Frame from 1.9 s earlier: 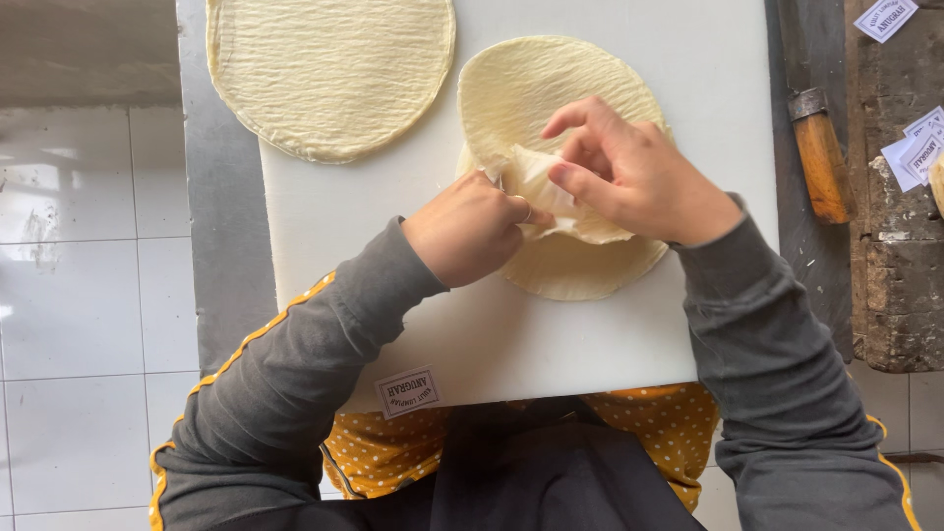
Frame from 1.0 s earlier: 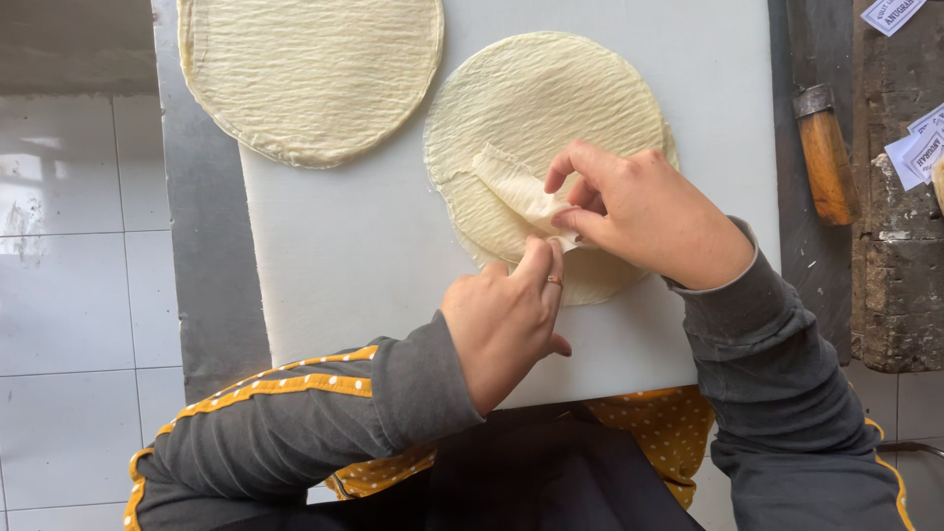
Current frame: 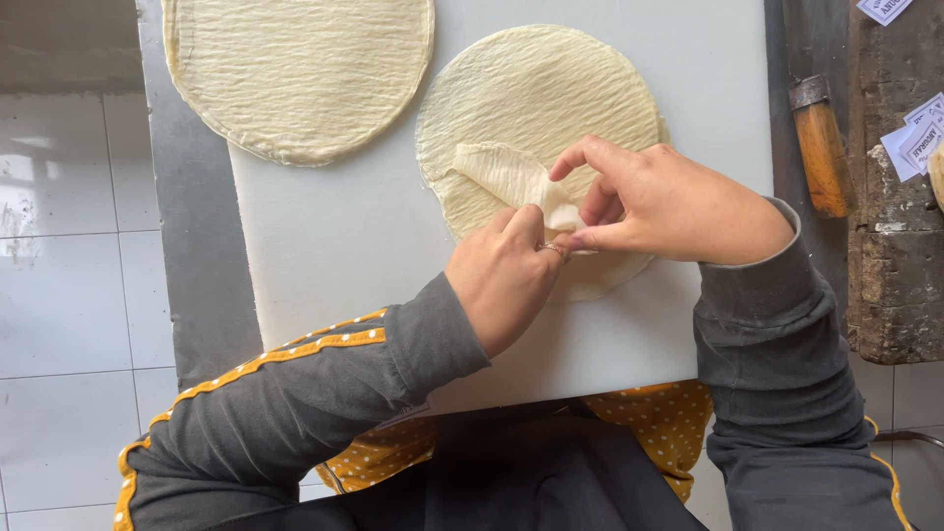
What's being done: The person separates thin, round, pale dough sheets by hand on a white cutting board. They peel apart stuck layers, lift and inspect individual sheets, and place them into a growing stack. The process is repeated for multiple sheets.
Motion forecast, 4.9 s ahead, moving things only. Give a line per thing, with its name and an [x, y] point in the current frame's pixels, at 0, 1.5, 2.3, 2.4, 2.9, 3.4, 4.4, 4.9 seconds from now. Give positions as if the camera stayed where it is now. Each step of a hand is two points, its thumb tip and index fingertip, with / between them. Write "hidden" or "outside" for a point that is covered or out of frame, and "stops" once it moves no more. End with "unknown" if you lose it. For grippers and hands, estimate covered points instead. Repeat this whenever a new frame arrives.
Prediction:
thin round pale dough sheet: [528, 162] [538, 165] [541, 174] [543, 174] [538, 185] [545, 176] [539, 161] [544, 151]
thin round pale dough sheet: [479, 204] [483, 215] [482, 220] [483, 219] [482, 228] [502, 231] [527, 223] [539, 215]
left hand: [551, 263]/[559, 245] [540, 283]/[529, 282] [543, 286]/[540, 280] [553, 289]/[553, 281] [561, 334]/[548, 296] [559, 342]/[565, 281] [540, 378]/[581, 281] [593, 337]/[602, 273]
right hand: [565, 241]/[553, 176] [595, 179]/[593, 154] [584, 172]/[583, 158] [579, 172]/[583, 163] [582, 273]/[610, 241] [611, 198]/[606, 180] [605, 173]/[616, 155] [611, 115]/[605, 106]

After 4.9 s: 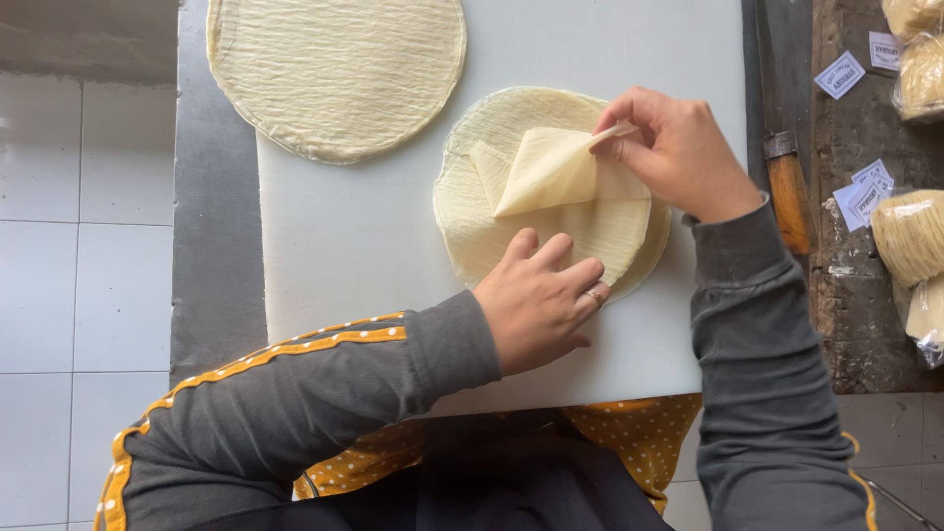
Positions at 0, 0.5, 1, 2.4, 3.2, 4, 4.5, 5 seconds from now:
thin round pale dough sheet: [546, 165] [576, 156] [554, 192] [561, 202] [545, 208] [563, 183] hidden hidden
thin round pale dough sheet: [538, 224] [530, 212] [506, 229] [498, 256] [491, 264] [520, 254] [517, 244] [502, 258]
left hand: [581, 344]/[594, 284] [539, 304]/[546, 297] [544, 310]/[575, 269] [553, 362]/[567, 298] [553, 349]/[580, 307] [564, 352]/[573, 328] [577, 348]/[597, 293] [527, 371]/[530, 368]
right hand: [611, 138]/[606, 130] [643, 191]/[643, 170] [583, 237]/[572, 167] [594, 211]/[589, 149] [622, 265]/[597, 258] [612, 156]/[596, 139] unknown

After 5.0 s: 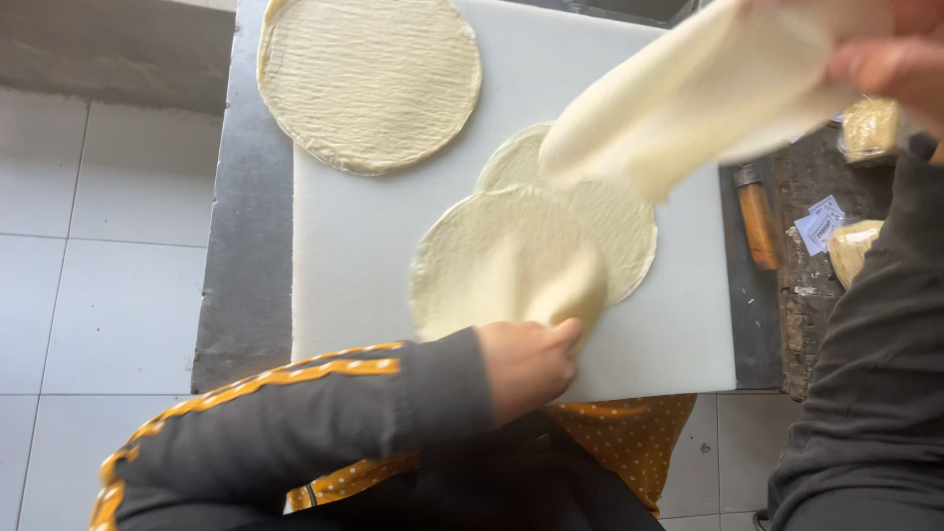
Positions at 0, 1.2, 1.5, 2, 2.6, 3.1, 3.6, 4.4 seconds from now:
thin round pale dough sheet: hidden outside [704, 206] [663, 209] [653, 215] [673, 213] [672, 224] [672, 224]
thin round pale dough sheet: [509, 273] [489, 310] [489, 310] [472, 295] [422, 299] stops
left hand: [534, 377]/[536, 375] [589, 195]/[578, 193] [520, 261]/[521, 260] [469, 240]/[427, 180] [449, 199]/[416, 167] [492, 157]/[473, 155] [499, 169]/[487, 124] [439, 257]/[422, 202]

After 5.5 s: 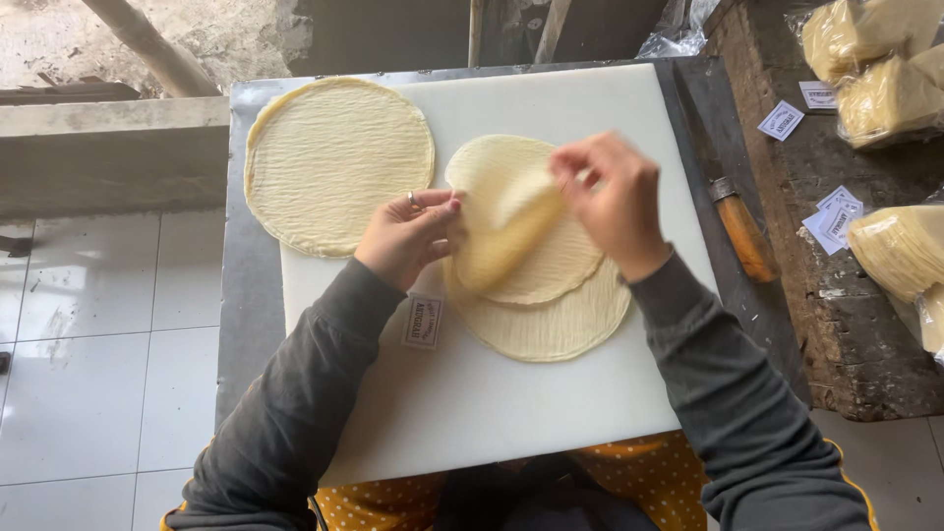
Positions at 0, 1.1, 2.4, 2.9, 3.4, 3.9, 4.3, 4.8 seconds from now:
thin round pale dough sheet: [519, 221] [534, 211] [534, 209] [534, 206] [521, 208] [506, 204] stops
left hand: [451, 208]/[458, 204] [448, 200]/[451, 200] [484, 243]/[502, 237] [498, 257]/[489, 246] [491, 250]/[485, 249] [464, 217]/[466, 217] [503, 258]/[479, 251] [488, 246]/[472, 237]
right hand: [553, 172]/[558, 159] [756, 84]/[747, 94] [511, 236]/[511, 241] [517, 238]/[505, 242] [523, 220]/[514, 220] [516, 241]/[512, 238] [518, 245]/[508, 244] [526, 240]/[515, 242]

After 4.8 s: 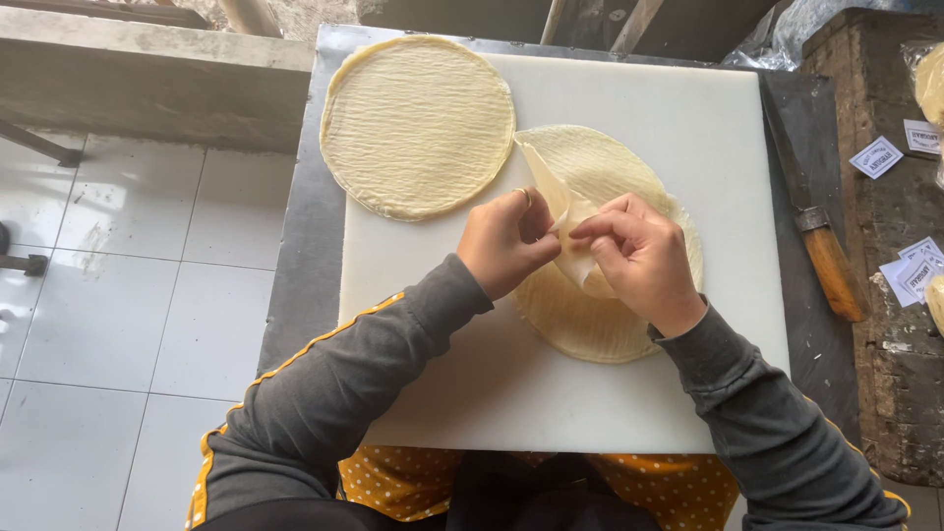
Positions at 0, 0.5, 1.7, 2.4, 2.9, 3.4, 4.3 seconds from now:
thin round pale dough sheet: [583, 199] [595, 196] [607, 231] [586, 254] [559, 267] [568, 263] [565, 278]
thin round pale dough sheet: [558, 236] [562, 234] [559, 236] [544, 266] [538, 285] [539, 281] [532, 293]
left hand: [556, 237]/[541, 225] [550, 241]/[559, 229] [551, 212]/[553, 199] [560, 223]/[559, 213] [564, 232]/[563, 215] [558, 216]/[541, 212] [574, 235]/[559, 222]
right hand: [595, 237]/[583, 237] [582, 234]/[573, 215] [606, 213]/[606, 198] [599, 239]/[590, 220] [584, 244]/[601, 203] [600, 221]/[604, 213] [585, 227]/[590, 220]

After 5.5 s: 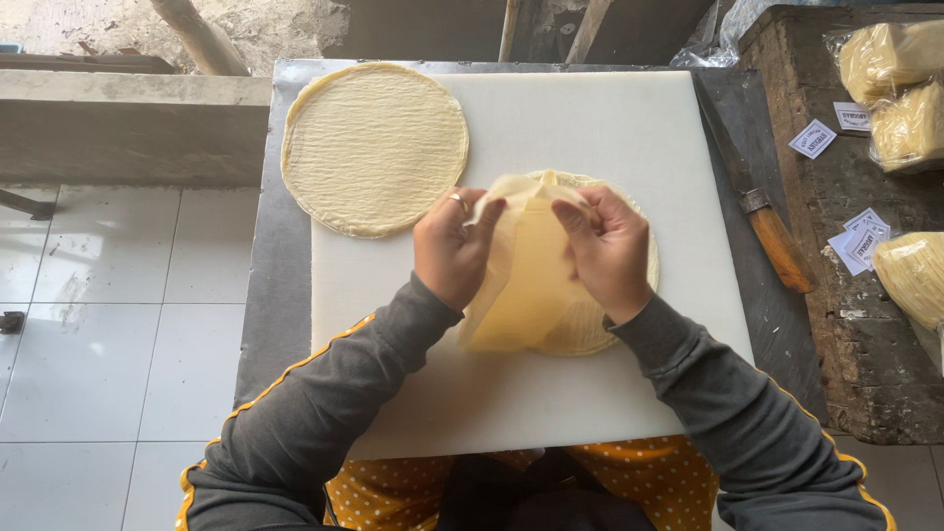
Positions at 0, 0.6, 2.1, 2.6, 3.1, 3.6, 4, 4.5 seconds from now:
thin round pale dough sheet: [538, 263] [528, 271] [548, 193] [597, 184] [627, 388] [638, 192] [569, 265] [564, 260]
thin round pale dough sheet: [504, 268] [498, 271] [398, 169] [386, 174] [365, 186] stops
left hand: [501, 205]/[492, 199] [521, 228]/[512, 217] [349, 115]/[361, 133] [335, 127]/[332, 148] [555, 374]/[558, 241] [576, 192]/[554, 127] [501, 282]/[510, 277] [481, 275]/[485, 269]
right hand: [557, 209]/[557, 206] [536, 237]/[523, 238] [606, 169]/[578, 173] [672, 148]/[644, 143] [678, 337]/[648, 338] [704, 229]/[708, 191] [609, 317]/[599, 301] [616, 327]/[606, 311]

